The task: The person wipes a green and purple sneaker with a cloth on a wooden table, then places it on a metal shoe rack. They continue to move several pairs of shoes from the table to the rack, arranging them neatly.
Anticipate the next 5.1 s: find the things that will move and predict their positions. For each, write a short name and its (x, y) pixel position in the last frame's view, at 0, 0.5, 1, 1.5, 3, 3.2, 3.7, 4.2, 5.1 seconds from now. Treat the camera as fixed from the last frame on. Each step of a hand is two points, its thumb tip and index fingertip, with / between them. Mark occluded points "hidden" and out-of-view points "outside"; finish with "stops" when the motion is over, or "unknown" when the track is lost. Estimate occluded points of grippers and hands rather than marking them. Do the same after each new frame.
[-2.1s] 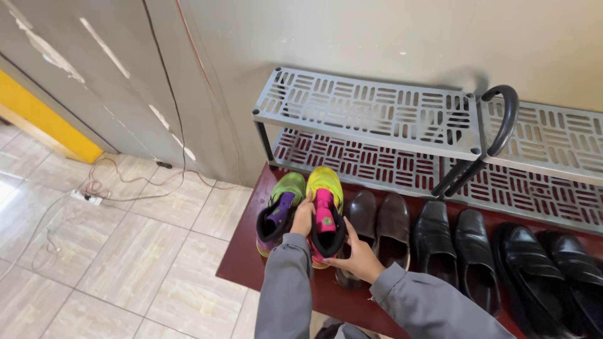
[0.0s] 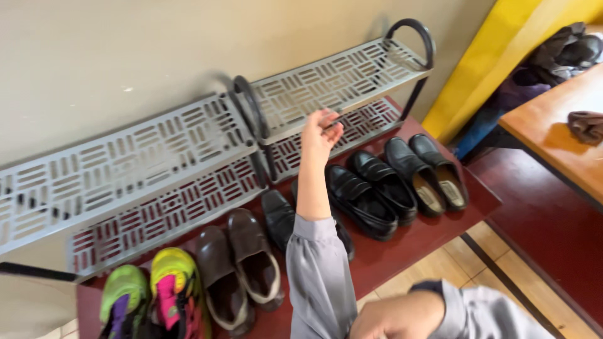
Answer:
black slip-on shoe with tan insole: (413, 176) (413, 176) (413, 176) (413, 176) (419, 180) (412, 186) (442, 151) (430, 124) (414, 75)
left hand: (320, 113)/(329, 112) (549, 218)/(517, 216) (566, 288)/(549, 296) (493, 276)/(490, 267) (419, 184)/(410, 176) (419, 185)/(410, 179) (439, 156)/(434, 155) (440, 111)/(440, 107) (431, 79)/(398, 68)
right hand: outside (442, 134)/(438, 135) (458, 115)/(451, 118) (491, 91)/(483, 88) (435, 175)/(441, 172) (433, 179)/(440, 178) (460, 160)/(442, 126) (454, 141)/(435, 98) (432, 81)/(424, 80)

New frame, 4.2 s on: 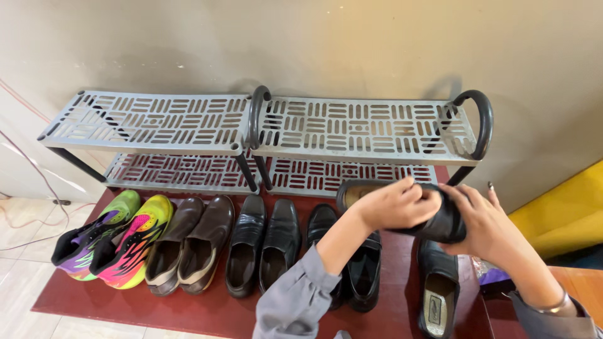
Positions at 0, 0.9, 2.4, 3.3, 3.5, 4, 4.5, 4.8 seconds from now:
black slip-on shoe with tan insole: (405, 209) (446, 147) (457, 138) (457, 139) (456, 139) (450, 130) stops
black slip-on shoe with tan insole: (437, 287) (437, 287) (437, 287) (443, 282) (450, 277) (490, 230) (461, 204) (445, 189)
left hand: (424, 201)/(427, 196) (466, 162)/(438, 132) (462, 150)/(448, 127) (465, 150)/(448, 126) (463, 150)/(445, 126) (440, 145)/(433, 126) (431, 209)/(427, 152) (421, 237)/(405, 160)
right hand: (444, 247)/(442, 184) (476, 165)/(474, 160) (497, 197)/(464, 189) (448, 285)/(436, 255) (455, 272)/(444, 251) (506, 223)/(496, 198) (500, 198)/(492, 167) (486, 199)/(467, 174)

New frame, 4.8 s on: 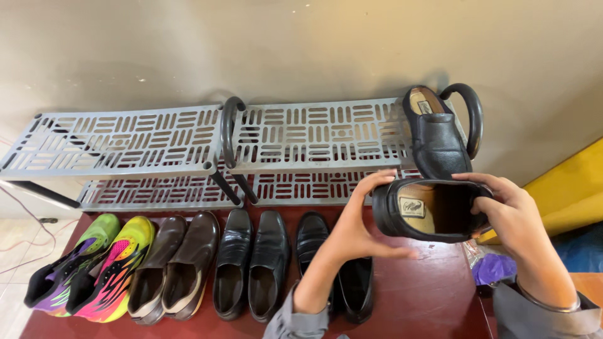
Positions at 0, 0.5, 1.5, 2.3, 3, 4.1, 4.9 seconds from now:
black slip-on shoe with tan insole: (433, 209) (404, 193) (379, 153) (391, 141) (391, 137) (397, 143) (397, 143)
black penny loafer: (356, 282) (356, 282) (356, 282) (356, 282) (356, 282) (356, 282) (373, 265)
left hand: (411, 259)/(390, 175) (364, 191)/(345, 146) (413, 180)/(371, 142) (395, 165)/(384, 145) (395, 162)/(385, 141) (311, 234)/(308, 225) (308, 225)/(309, 218)
right hand: (478, 206)/(458, 180) (446, 245)/(450, 178) (399, 209)/(419, 152) (404, 183)/(408, 157) (392, 172)/(410, 150) (383, 245)/(398, 227) (393, 263)/(389, 249)

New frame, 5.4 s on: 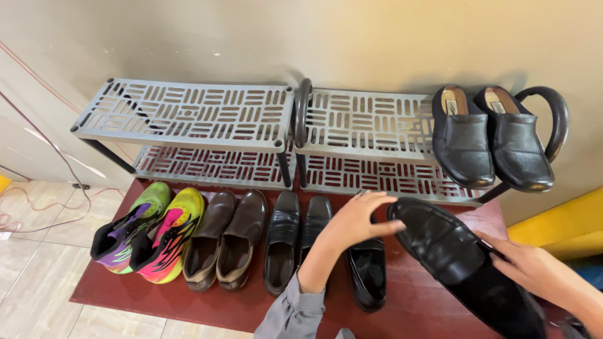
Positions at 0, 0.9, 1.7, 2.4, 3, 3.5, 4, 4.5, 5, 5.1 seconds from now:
black penny loafer: (462, 264) (421, 203) (376, 134) (348, 126) (335, 118) stops
black penny loafer: (367, 268) (367, 268) (367, 268) (367, 268) (372, 257) (392, 245) (429, 225) (447, 197) (455, 170) (454, 168)
left hand: (398, 232)/(396, 197) (379, 238)/(375, 185) (378, 172)/(342, 136) (364, 156)/(320, 133) (356, 141)/(312, 129) (356, 134)/(311, 126) (399, 185)/(373, 134) (409, 220)/(405, 163) (398, 201)/(377, 154) (399, 198)/(376, 152)
right hand: (490, 260)/(476, 229) (437, 183)/(429, 158) (437, 175)/(433, 163) (401, 220)/(400, 211) (381, 261)/(390, 264) (407, 244)/(411, 245) (445, 206)/(435, 200) (456, 167)/(446, 161) (466, 127)/(455, 119) (474, 122)/(466, 114)

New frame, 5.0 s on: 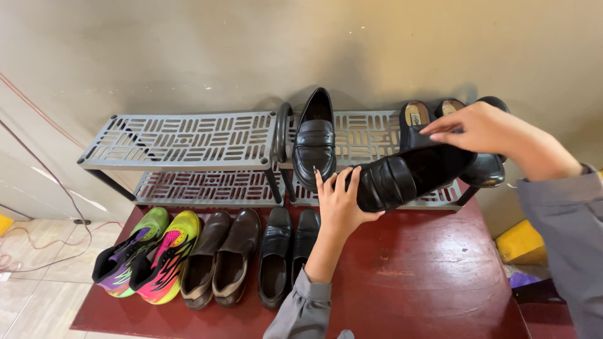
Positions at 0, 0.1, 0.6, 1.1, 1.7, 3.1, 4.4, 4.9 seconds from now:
black penny loafer: (407, 177) (406, 176) (375, 148) (370, 153) (367, 146) (361, 144) (364, 149) (364, 149)
left hand: (380, 210)/(358, 168) (381, 208)/(356, 167) (375, 185)/(338, 156) (363, 182)/(339, 156) (387, 202)/(371, 163) (340, 169)/(332, 149) (455, 203)/(451, 173) outside
right hand: (432, 141)/(423, 134) (439, 137)/(432, 129) (412, 152)/(410, 118) (379, 182)/(394, 162) (376, 174)/(390, 150) (356, 176)/(387, 137) (514, 210)/(573, 181) outside

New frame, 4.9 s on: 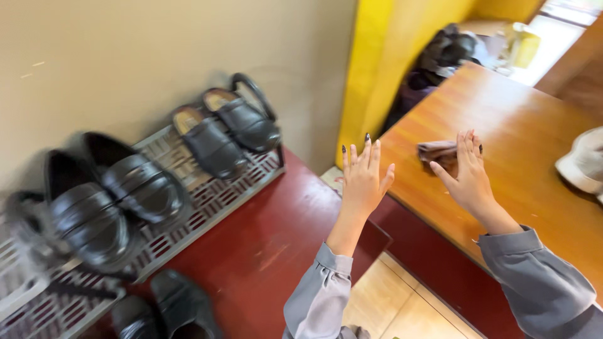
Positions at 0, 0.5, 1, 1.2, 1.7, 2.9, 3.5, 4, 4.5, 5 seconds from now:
white lace-up sneaker: hidden outside outside outside outside (548, 139) (334, 184) (308, 206) (307, 200) (304, 191)
left hand: (392, 166)/(375, 140) (501, 194)/(494, 163) (571, 203)/(562, 163) (593, 201)/(566, 157) (602, 201)/(574, 159) (547, 179)/(548, 133) (345, 214)/(334, 179) (317, 219)/(302, 199) (318, 214)/(302, 196) (348, 169)/(331, 151)
right hand: (435, 166)/(464, 132) (544, 209)/(593, 185) outside outside (599, 211)/outside (493, 205)/(546, 191) (342, 239)/(363, 203) (324, 238)/(328, 209) (321, 235)/(328, 205) (356, 196)/(362, 172)

